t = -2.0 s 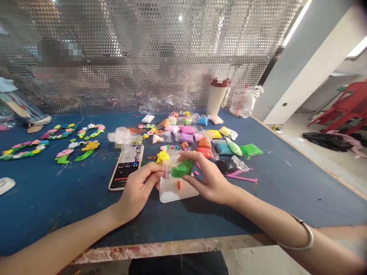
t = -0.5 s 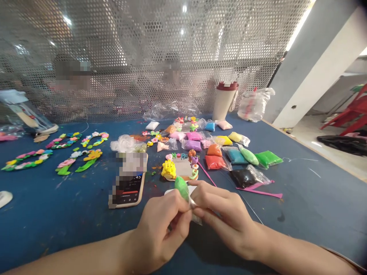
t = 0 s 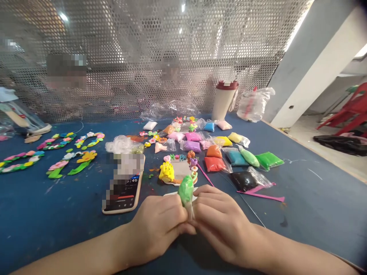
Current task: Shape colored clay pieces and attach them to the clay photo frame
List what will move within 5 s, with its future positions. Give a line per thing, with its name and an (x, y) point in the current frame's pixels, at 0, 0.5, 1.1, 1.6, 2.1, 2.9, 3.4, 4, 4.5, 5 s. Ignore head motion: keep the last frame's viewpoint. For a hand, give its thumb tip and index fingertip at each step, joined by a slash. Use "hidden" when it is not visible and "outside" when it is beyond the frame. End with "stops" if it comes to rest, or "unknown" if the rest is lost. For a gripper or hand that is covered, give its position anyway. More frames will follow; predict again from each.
clear bag of green clay: (187, 192) (190, 195) (181, 210) (182, 212) (183, 215) (181, 211) (180, 210) (181, 205) (187, 208) (191, 223)
left hand: (195, 227)/(188, 232) (203, 243)/(186, 190) (196, 218)/(178, 209) (197, 218)/(179, 211) (189, 214)/(182, 213) (188, 214)/(177, 211) (188, 211)/(177, 209) (190, 199)/(186, 197) (185, 189)/(188, 183) (188, 194)/(190, 206)
right hand: (194, 222)/(201, 243) (200, 195)/(204, 213) (188, 201)/(192, 199) (187, 208)/(189, 206) (188, 209)/(188, 212) (202, 176)/(209, 184) (197, 182)/(197, 187) (197, 184)/(203, 199) (193, 193)/(202, 202) (195, 194)/(206, 206)

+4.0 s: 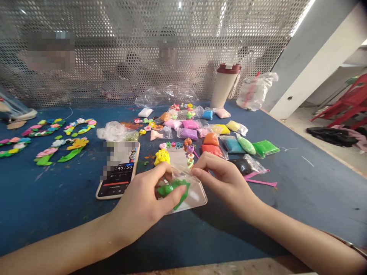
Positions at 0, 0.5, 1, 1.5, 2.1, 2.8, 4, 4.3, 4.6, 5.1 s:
clear bag of green clay: (175, 189) (181, 192) (185, 207) (209, 185) (221, 138) stops
left hand: (185, 184)/(180, 182) (180, 175)/(183, 169) (182, 179)/(185, 191) (181, 178)/(189, 177) (171, 163)/(171, 177) (182, 177)/(181, 193) (183, 179)/(182, 196) (185, 178)/(185, 192) (186, 180)/(187, 187) (188, 181)/(190, 188)
right hand: (192, 169)/(198, 184) (188, 178)/(197, 187) (190, 179)/(200, 190) (214, 154)/(220, 169) (221, 133)/(218, 128) (186, 181)/(189, 184) (187, 177)/(191, 181) (188, 179)/(184, 176) (191, 175)/(191, 174) (190, 183)/(183, 180)

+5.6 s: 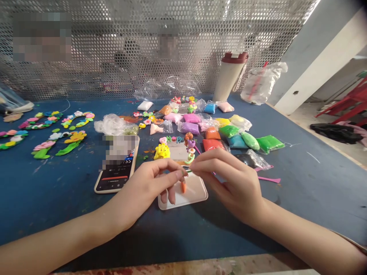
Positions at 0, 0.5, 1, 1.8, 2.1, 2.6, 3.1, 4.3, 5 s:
orange clay carrot: (183, 186) (183, 186) (183, 186) (183, 186) (183, 186) (183, 186) (183, 186) (184, 188) (171, 197)
small green clay piece: (189, 170) (188, 170) (192, 175) (187, 180) (187, 181) (186, 179) (192, 175) (191, 172) hidden
left hand: (188, 172)/(186, 182) (185, 170)/(183, 177) (186, 174)/(182, 179) (190, 178)/(189, 189) (190, 181)/(189, 184) (189, 176)/(188, 183) (187, 173)/(189, 182) (185, 189)/(188, 192) (176, 190)/(173, 192)
right hand: (200, 170)/(190, 173) (195, 169)/(193, 177) (198, 175)/(194, 178) (188, 179)/(182, 173) (189, 178)/(184, 174) (187, 180)/(179, 175) (202, 151)/(209, 167) (191, 175)/(190, 171) (187, 183)/(181, 189)

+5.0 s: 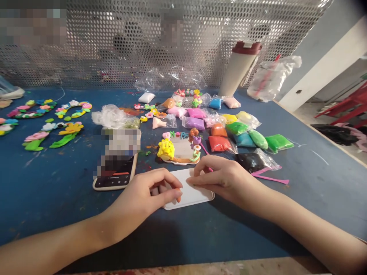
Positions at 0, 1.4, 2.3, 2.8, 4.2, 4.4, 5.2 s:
orange clay carrot: (179, 198) (189, 199) (189, 200) (188, 196) (190, 202) stops
left hand: (184, 190)/(180, 192) (192, 199)/(187, 179) (193, 196)/(189, 178) (193, 190)/(188, 173) (194, 197)/(194, 172) (194, 198)/(193, 174) (196, 200)/(190, 176)
right hand: (195, 183)/(187, 188) (193, 189)/(179, 185) (193, 189)/(181, 183) (196, 186)/(194, 192) (197, 191)/(186, 195) (197, 191)/(189, 194) (199, 183)/(194, 184)

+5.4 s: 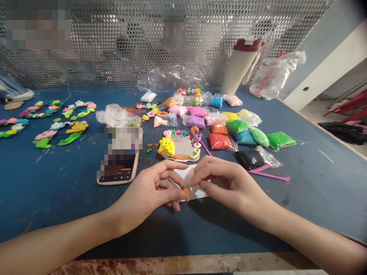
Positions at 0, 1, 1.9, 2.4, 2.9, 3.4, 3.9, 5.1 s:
orange clay carrot: (187, 195) (186, 195) (189, 188) stops
small green clay piece: hidden hidden (201, 171) (197, 169) (197, 169) (194, 175) (188, 166) hidden
left hand: (194, 195)/(188, 172) (194, 194)/(188, 172) (189, 182)/(191, 170) (180, 178)/(184, 177) (184, 180)/(185, 186) (186, 178)/(196, 172) (180, 165)/(187, 170) (192, 174)/(192, 185)
right hand: (200, 184)/(191, 189) (199, 185)/(188, 192) (207, 165)/(200, 169) (201, 170)/(194, 170) (201, 167)/(199, 172) (195, 173)/(197, 180) (199, 174)/(193, 171) (208, 159)/(209, 169)

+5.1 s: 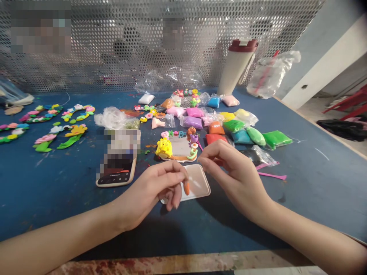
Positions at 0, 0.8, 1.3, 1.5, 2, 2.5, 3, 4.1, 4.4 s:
small green clay piece: hidden (181, 174) (174, 168) hidden hidden hidden hidden (196, 172) (191, 180)
left hand: (187, 175)/(187, 185) (185, 173)/(190, 178) (180, 175)/(183, 175) (178, 166)/(183, 173) (181, 166)/(171, 186) (179, 178)/(183, 179) (178, 184)/(178, 180) (193, 189)/(183, 187) (190, 184)/(178, 187)
right hand: (202, 159)/(203, 169) (193, 169)/(191, 169) (192, 171)/(195, 180) (191, 172)/(193, 178) (191, 172)/(198, 181) (193, 174)/(192, 178) (200, 159)/(201, 165) (196, 175)/(197, 174) (191, 179)/(192, 181)

